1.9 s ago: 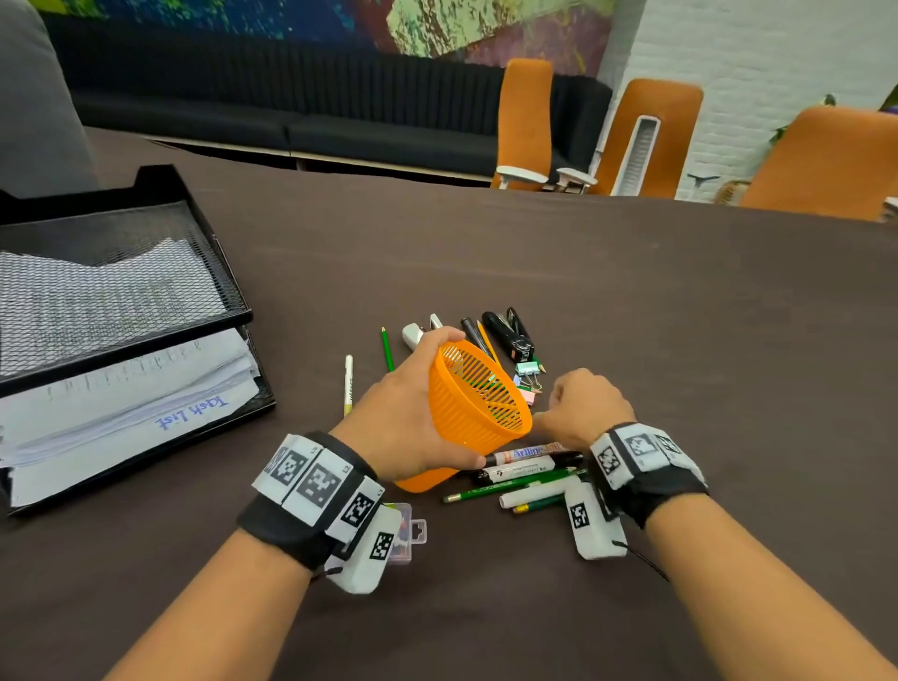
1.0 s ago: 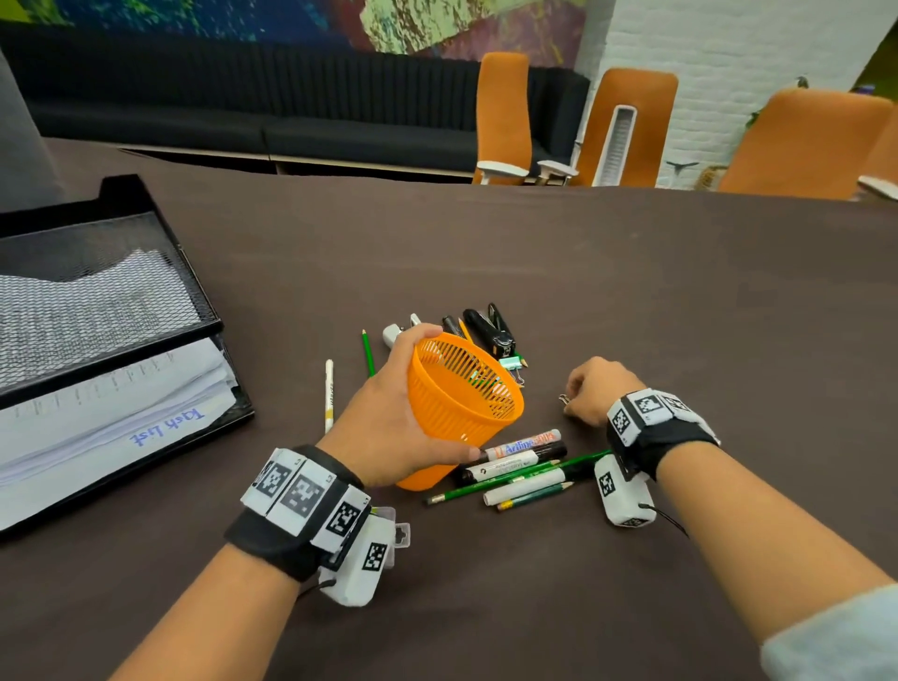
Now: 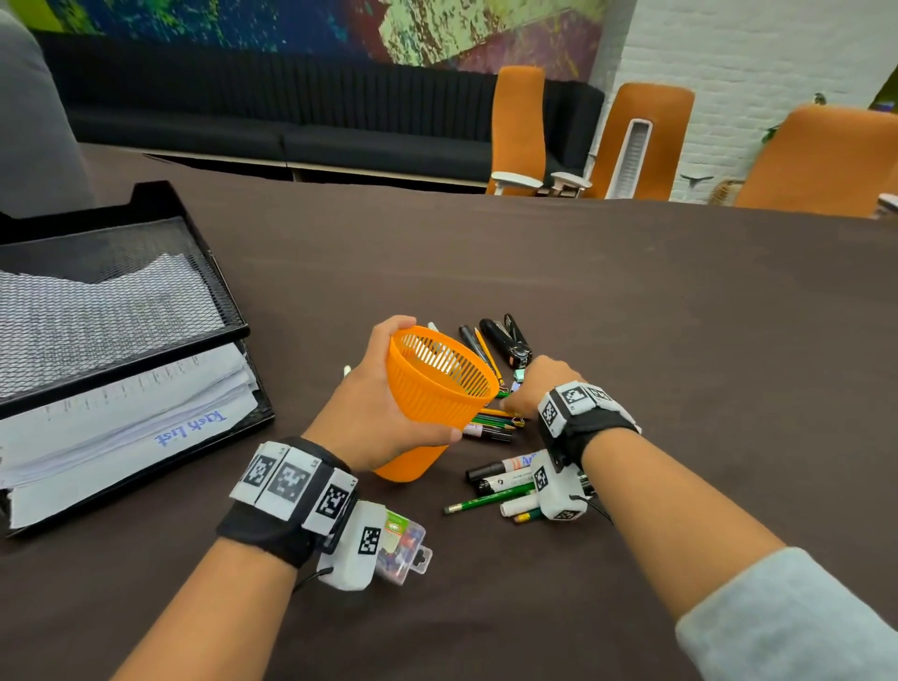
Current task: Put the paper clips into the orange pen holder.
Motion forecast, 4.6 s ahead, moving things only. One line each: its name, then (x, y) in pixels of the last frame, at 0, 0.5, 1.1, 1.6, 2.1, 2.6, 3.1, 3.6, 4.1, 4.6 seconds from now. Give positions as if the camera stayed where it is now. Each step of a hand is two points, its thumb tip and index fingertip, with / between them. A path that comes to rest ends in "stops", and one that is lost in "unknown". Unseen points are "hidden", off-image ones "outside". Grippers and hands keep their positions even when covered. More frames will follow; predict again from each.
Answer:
orange pen holder: (434, 397) (438, 405) (428, 398) (430, 400) (374, 381) (399, 387) (413, 393) (399, 388) (408, 392) (424, 396)
left hand: (458, 433)/(419, 319) (465, 439)/(428, 327) (451, 430)/(411, 321) (454, 432)/(416, 323) (401, 402)/(351, 301) (423, 414)/(375, 309) (437, 420)/(392, 316) (426, 416)/(380, 310) (433, 423)/(390, 316) (446, 430)/(406, 320)
right hand: (508, 398)/(529, 389) (501, 320)/(501, 338) (516, 387)/(507, 383) (497, 329)/(505, 336) (458, 395)/(469, 396) (464, 402)/(470, 395) (445, 306)/(464, 308) (487, 381)/(473, 383) (515, 389)/(509, 393) (514, 296)/(518, 308)

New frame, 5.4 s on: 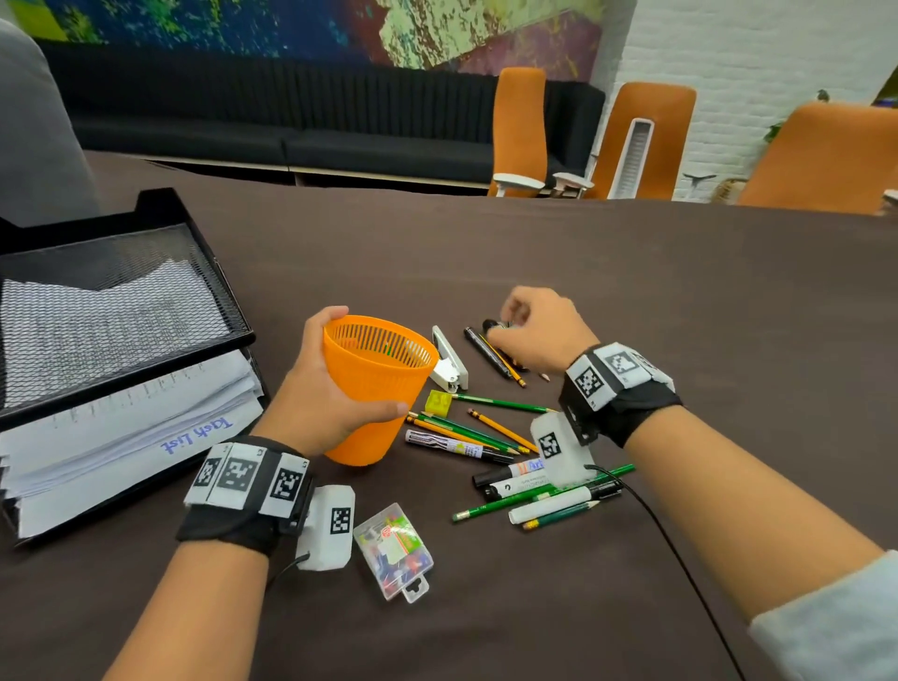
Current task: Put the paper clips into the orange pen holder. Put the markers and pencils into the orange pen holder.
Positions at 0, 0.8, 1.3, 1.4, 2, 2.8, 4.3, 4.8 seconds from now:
orange pen holder: (376, 385) (340, 379) (431, 376) (426, 369) (452, 387) (442, 392) (469, 424) (423, 397)
plain white marker: (560, 503) (560, 503) (560, 503) (560, 503) (560, 503) (528, 512) (535, 398) (481, 375)
left hand: (410, 412)/(350, 308) (375, 402)/(312, 301) (454, 420)/(409, 299) (455, 411)/(400, 296) (474, 414)/(416, 328) (450, 433)/(412, 342) (468, 480)/(463, 352) (440, 447)/(413, 328)
right hand: (493, 331)/(505, 326) (454, 405)/(451, 397) (457, 298)/(460, 280) (514, 289)/(511, 277) (560, 432)/(556, 422) (536, 509)/(519, 497) (575, 334)/(583, 345) (577, 470)/(567, 462)

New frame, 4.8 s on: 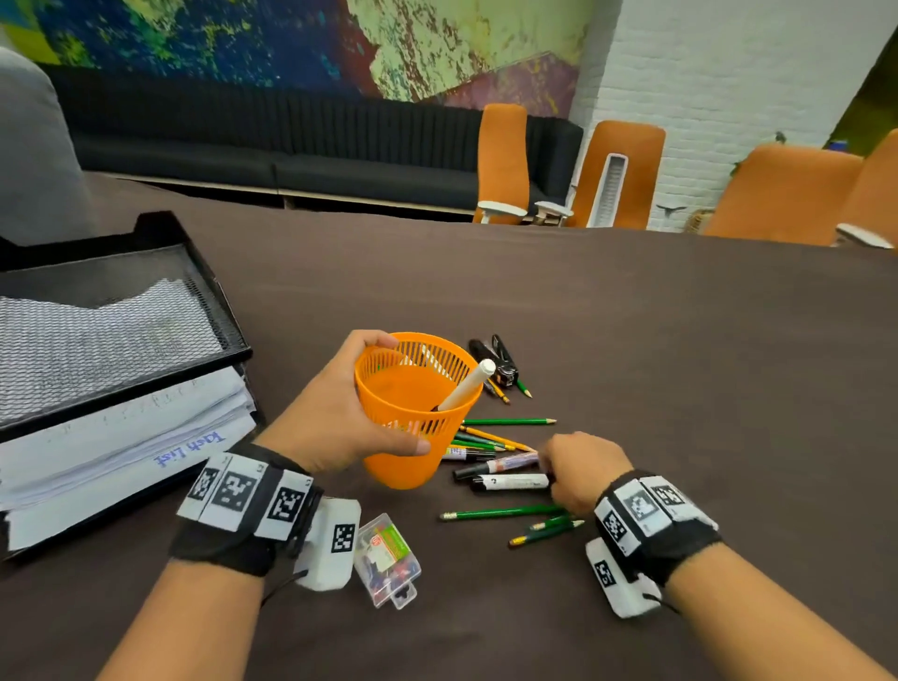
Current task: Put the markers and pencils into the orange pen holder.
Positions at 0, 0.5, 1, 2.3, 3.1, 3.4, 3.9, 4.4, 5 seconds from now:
orange pen holder: (413, 407) (429, 420) (413, 414) (332, 383) (451, 430) (448, 411) (476, 384) (542, 384) (541, 417)
plain white marker: (466, 386) (469, 418) (448, 405) hidden hidden hidden hidden hidden hidden
white marker with black cap: (511, 482) (504, 334) (438, 405) hidden hidden hidden hidden hidden hidden
Artline marker with orange and blue label: (498, 465) (498, 465) (489, 454) (383, 345) (510, 416) hidden hidden hidden hidden
marker with purple label: (467, 454) (467, 454) (467, 454) (416, 444) (578, 340) (491, 386) hidden hidden hidden
thin white pen with yellow tip: hidden hidden hidden hidden (371, 394) (371, 394) (371, 394) (371, 394) (356, 413)
left hand: (428, 453)/(403, 345) (445, 463)/(421, 354) (428, 451)/(401, 350) (353, 420)/(309, 306) (464, 483)/(452, 351) (467, 457)/(437, 335) (486, 462)/(456, 341) (399, 402)/(373, 351) (346, 442)/(337, 447)
right hand: (557, 480)/(547, 472) (531, 322)/(528, 323) (513, 452)/(514, 434) (438, 441)/(439, 431) (577, 333)/(585, 323) (499, 400)/(531, 332) (457, 465)/(485, 376) (510, 433)/(565, 356) (543, 464)/(562, 374)

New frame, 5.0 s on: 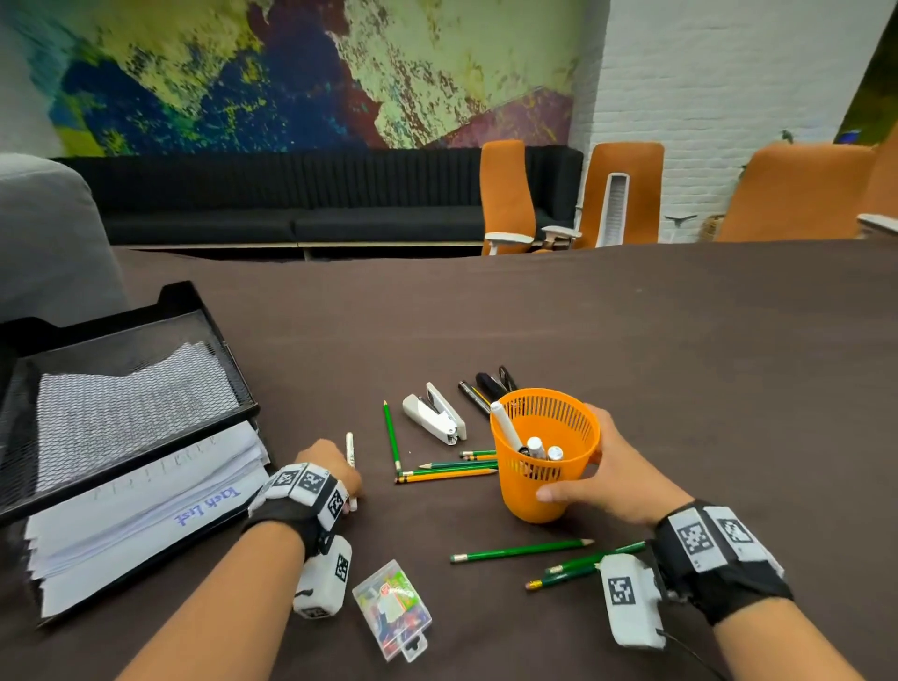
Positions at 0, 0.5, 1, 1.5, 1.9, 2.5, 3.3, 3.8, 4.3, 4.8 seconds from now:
orange pen holder: (542, 452) (543, 453) (540, 455) (539, 456) (538, 455) (601, 428) stops
thin white pen with yellow tip: (351, 463) (462, 365) (524, 367) hidden hidden hidden hidden hidden hidden hidden
grey and black pen: (474, 397) (474, 397) (474, 397) (474, 397) (474, 397) (500, 377) (530, 353) (577, 391) (580, 383) (580, 383)
left hand: (357, 489)/(349, 495) (476, 374)/(466, 370) (521, 385)/(522, 395) (508, 373)/(508, 399) (444, 376)/(451, 390) (491, 407)/(505, 409) (522, 355)/(524, 350) (586, 363)/(590, 355) (463, 369)/(465, 371) (438, 413)/(458, 409)
right hand: (543, 502)/(563, 405) (540, 491)/(570, 389) (537, 482)/(566, 391) (539, 484)/(566, 392) (541, 485)/(566, 458) (592, 437)/(616, 433) (591, 449)/(622, 443) (596, 450)/(626, 406) (594, 448)/(627, 448) (590, 443)/(624, 438)

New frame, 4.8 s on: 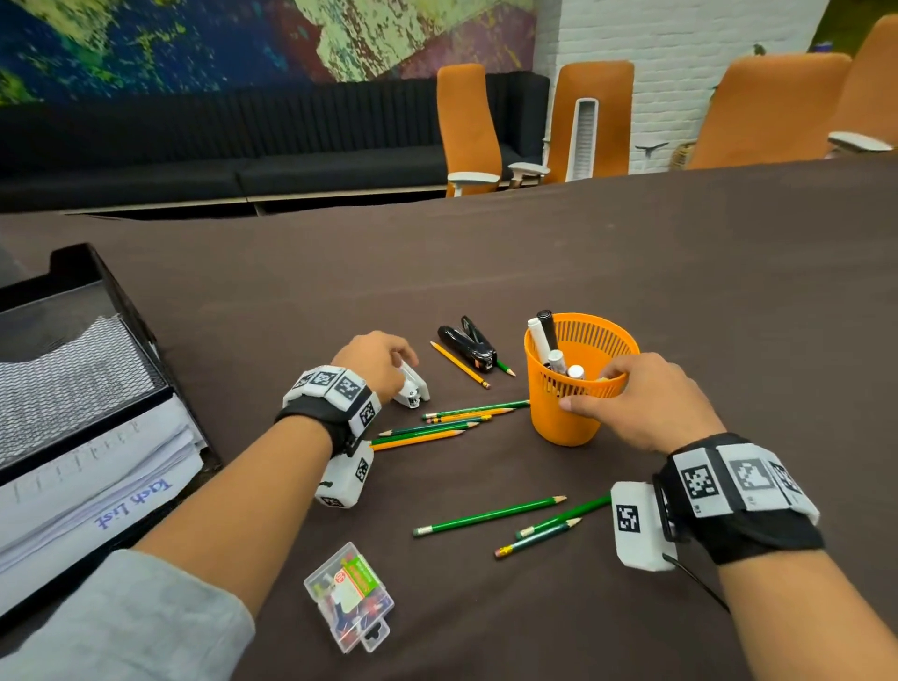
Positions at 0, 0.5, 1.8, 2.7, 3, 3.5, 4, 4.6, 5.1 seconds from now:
green pencil with white eraser: (476, 410) (492, 398) (535, 349) (535, 349) hidden hidden hidden hidden hidden
dark green pencil with yellow eraser: (424, 428) (424, 428) hidden (490, 285) hidden hidden hidden hidden hidden
yellow pencil: (473, 416) (473, 416) (473, 416) (473, 416) (473, 416) (473, 416) (473, 416) (466, 419) (531, 287)
left hand: (394, 375)/(416, 369) (448, 410)/(458, 404) (467, 389)/(468, 391) (474, 283)/(480, 288) (542, 301)/(560, 313) (511, 295)/(517, 270) (426, 420)/(424, 412) (413, 418)/(415, 412) (482, 247)/(499, 260)

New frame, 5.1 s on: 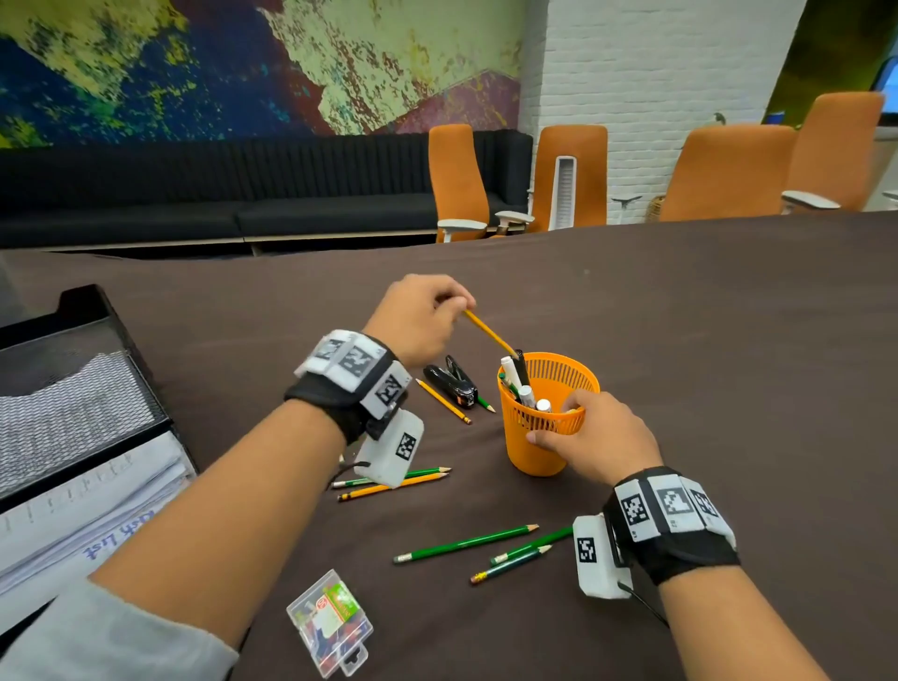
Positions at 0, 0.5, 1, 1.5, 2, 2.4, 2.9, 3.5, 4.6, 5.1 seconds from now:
green pencil with white eraser: (393, 477) (393, 477) (438, 398) (506, 378) (512, 372) (512, 372) hidden hidden hidden hidden
yellow pencil: (393, 486) (393, 486) (393, 486) (393, 486) (415, 476) (436, 380) (495, 379) hidden hidden hidden
green pencil: (335, 423) (335, 423) (335, 423) (335, 423) (335, 423) (335, 423) (335, 423) (333, 428) (550, 360) (540, 374)
left hand: (459, 295)/(474, 306) (403, 453)/(402, 453) (414, 406)/(420, 402) (494, 354)/(518, 339) (380, 470)/(379, 453) (405, 388)/(405, 394) (518, 344)/(509, 337) (356, 443)/(325, 443) (511, 341)/(517, 352) (524, 326)/(515, 321)
right hand: (526, 432)/(561, 418) (528, 431)/(560, 415) (527, 430)/(561, 410) (526, 431)/(561, 413) (525, 433)/(558, 413) (524, 431)/(559, 412) (524, 431)/(558, 414) (524, 431)/(558, 411) (523, 430)/(558, 412) (525, 434)/(572, 372)

